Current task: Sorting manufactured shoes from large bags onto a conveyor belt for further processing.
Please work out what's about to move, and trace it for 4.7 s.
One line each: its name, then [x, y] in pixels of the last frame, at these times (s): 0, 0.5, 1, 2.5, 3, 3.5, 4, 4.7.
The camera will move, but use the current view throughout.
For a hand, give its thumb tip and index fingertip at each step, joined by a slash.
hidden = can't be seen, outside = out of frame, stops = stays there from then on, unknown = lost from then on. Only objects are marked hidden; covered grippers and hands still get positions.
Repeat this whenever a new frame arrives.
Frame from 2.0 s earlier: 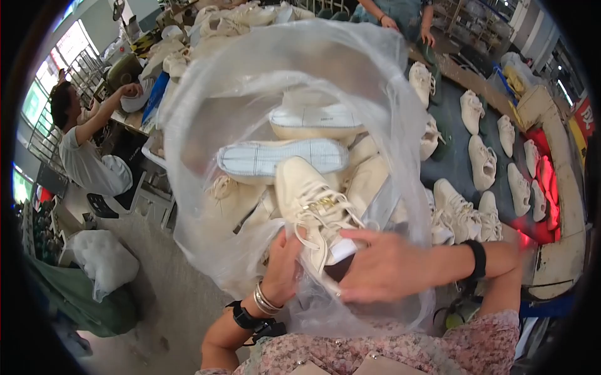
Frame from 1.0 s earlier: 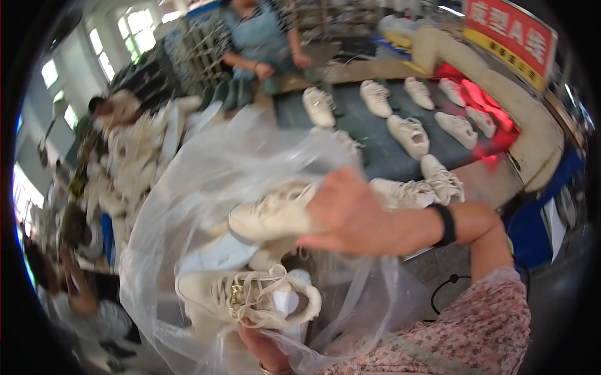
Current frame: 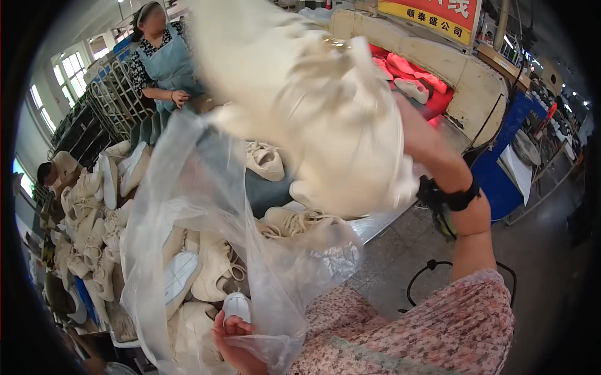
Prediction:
large clear plastic bag: [221, 258] [206, 285] [189, 326] [182, 331] [182, 331] [182, 331] [184, 320] [192, 297]
cream sneaker with gold buckle: [315, 108] [409, 165] [401, 161] stops
cream lace-up sneaker: [343, 155] [427, 152] [421, 148] stops
cream sneaker with gold buckle: hidden hidden hidden [222, 347] [201, 360] [205, 361] [195, 360] [200, 352]
cream sneaker with pale blue sole: [180, 277] [180, 277] [180, 277] [180, 277] [180, 277] [170, 302] [163, 302] [163, 302]
left hand: [210, 331]/[223, 311] [226, 322]/[244, 310] [248, 361]/[287, 351] [242, 363]/[228, 347] [196, 372]/[201, 352] outside/[203, 361] outside/[199, 359] [216, 366]/[204, 357]
right hand: [359, 143]/[339, 110] [425, 170]/[431, 163] [366, 138]/[355, 127] [237, 328]/[242, 328] [191, 323]/[185, 317] [186, 306]/[156, 292] [136, 288]/[144, 265] [183, 232]/[170, 225]

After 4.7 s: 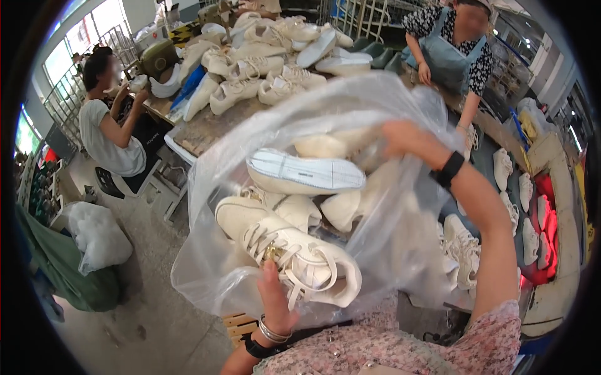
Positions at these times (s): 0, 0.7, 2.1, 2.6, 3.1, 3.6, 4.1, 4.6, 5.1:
large clear plastic bag: [315, 197] [296, 177] stops
cream sneaker with gold buckle: [286, 249] [277, 246] [290, 231] [280, 245] [266, 233] [279, 235] [293, 237] [306, 239] [335, 237]
cream lace-up sneaker: [357, 202] [348, 204] [440, 247] [433, 106] [407, 100] [424, 97] [443, 94] [444, 131] [444, 131]
left hand: [290, 277]/[277, 254] [267, 261]/[278, 247] [294, 244]/[287, 230] [294, 269]/[293, 241] [303, 240]/[293, 233] [265, 238]/[261, 238] [269, 243]/[263, 245] [333, 249]/[316, 228] [360, 262]/[362, 244]
right hand: [387, 158]/[377, 139] [343, 225]/[341, 234] [485, 307]/[474, 269] [462, 130]/[457, 123] [376, 121]/[373, 101] [402, 115]/[398, 109] [429, 112]/[433, 100] [425, 122]/[421, 117] [402, 289]/[403, 218]

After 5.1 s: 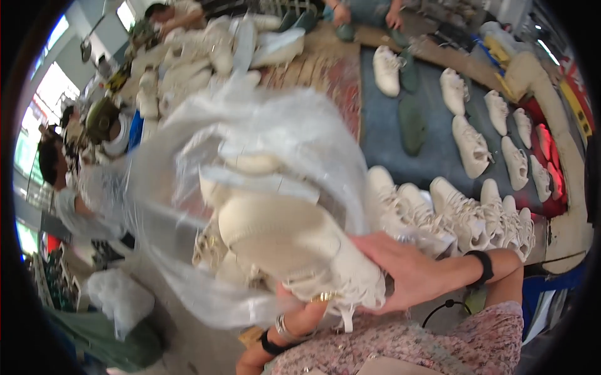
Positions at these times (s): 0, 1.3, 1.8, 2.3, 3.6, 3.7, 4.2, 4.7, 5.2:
large clear plastic bag: [244, 202] [222, 350] [208, 339] [196, 309] [263, 253] [252, 250] [252, 276] [214, 300] [241, 246]
cream sneaker with gold buckle: [300, 251] [279, 280] [290, 273] [277, 265] stops
cream sneaker with pale blue sole: [263, 164] [263, 164] [263, 164] [246, 159] [240, 155] stops
cream lace-up sneaker: hidden hidden hidden [302, 153] [302, 153] [302, 153] [302, 153] [302, 153] [274, 151]
right hand: [366, 310]/[346, 236] [258, 235]/[231, 244] [322, 271]/[311, 257] [253, 164]/[246, 142] [349, 115]/[336, 97] [340, 101]/[334, 89] [291, 230]/[280, 225] [303, 173]/[292, 166] [266, 174]/[260, 169]

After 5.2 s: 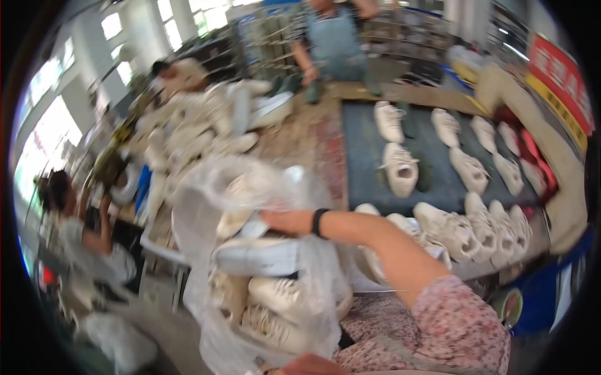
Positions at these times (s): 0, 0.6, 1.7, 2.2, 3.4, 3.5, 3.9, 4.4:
large clear plastic bag: [258, 262] [261, 267] [276, 261] [274, 258] [263, 266] [264, 264] [264, 261] [271, 257]
cream lace-up sneaker: [272, 206] [332, 111] [314, 175] [314, 175] [314, 175] [314, 175] [314, 175] [338, 163]
left hand: outside outside/[370, 373] [326, 256]/[325, 252] [320, 259]/[320, 256] [320, 257]/[320, 255] [324, 256]/[324, 253] [322, 261]/[321, 258] [320, 263]/[321, 261]
right hand: [267, 227]/[262, 223] [372, 79]/[341, 80] [417, 172]/[412, 191] [389, 175]/[374, 185] unknown

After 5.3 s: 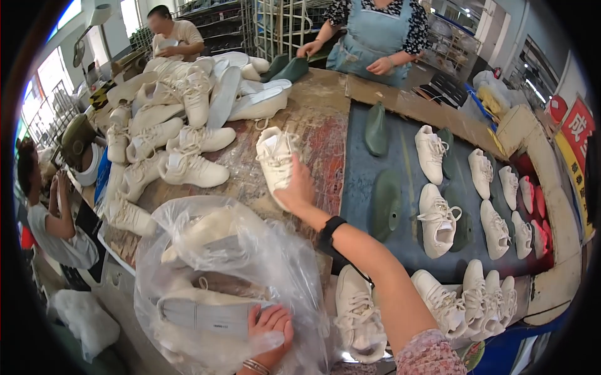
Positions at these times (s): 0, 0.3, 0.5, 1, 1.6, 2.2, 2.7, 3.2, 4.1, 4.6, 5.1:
large clear plastic bag: [230, 286] [226, 282] [230, 284] [231, 303] [241, 322] [250, 324] [249, 320] [230, 328] outside [224, 348] [243, 330]
cream sneaker with pale blue sole: [211, 316] [211, 316] [211, 316] [211, 316] [211, 316] [211, 316] [211, 316] [211, 316] [224, 314] [371, 179] [409, 166]
cream lace-up sneaker: [279, 167] [352, 121] [363, 128] [374, 142] stops
cream lace-up sneaker: [439, 302] [439, 302] [439, 302] [439, 302] [439, 302] [439, 302] [434, 301] [452, 293] [450, 314] stops
left hand: [288, 324]/[289, 319] [286, 327]/[286, 323] [283, 328]/[286, 323] [279, 330]/[289, 325] [283, 373]/[289, 366] [289, 372]/[295, 366] [293, 369]/[299, 363] outside/[299, 371] unknown
right hand: [280, 191]/[298, 156] [347, 138]/[362, 117] [358, 153]/[365, 133] [395, 339]/[389, 318] [366, 358]/[380, 332] [345, 349]/[351, 336] [446, 330]/[452, 326] [435, 328]/[444, 331] [190, 318]/[178, 281] [389, 234]/[428, 152] [443, 194]/[442, 181]

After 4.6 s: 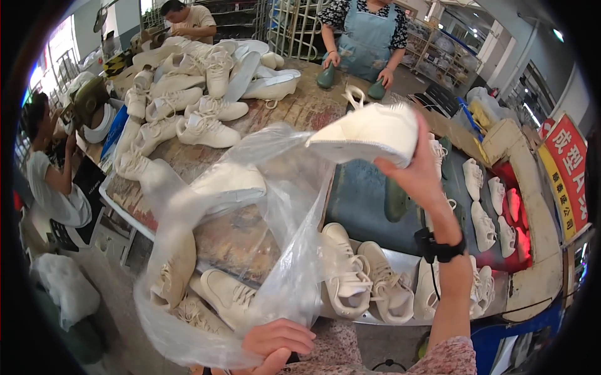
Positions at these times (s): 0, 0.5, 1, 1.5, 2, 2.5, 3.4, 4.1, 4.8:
large clear plastic bag: [239, 248] [258, 235] [201, 317] [173, 346] [179, 310] [241, 263] [263, 222] [173, 309] [187, 310]
cream sneaker with gold buckle: [237, 300] [237, 300] [237, 300] [259, 300] [277, 232] [350, 134] [306, 145] [290, 155] [290, 155]
cream sneaker with pale blue sole: [364, 134] [396, 147] [376, 181] [385, 188] stops
left hand: [289, 349]/[308, 352] [320, 327]/[334, 331] outside unknown
right hand: [376, 167]/[403, 114] [423, 169]/[424, 160] [390, 198]/[382, 185] [233, 294]/[209, 271] [359, 160]/[342, 161] [391, 148]/[383, 154] [300, 156]/[300, 144] [303, 106]/[296, 100] [245, 315]/[260, 308]

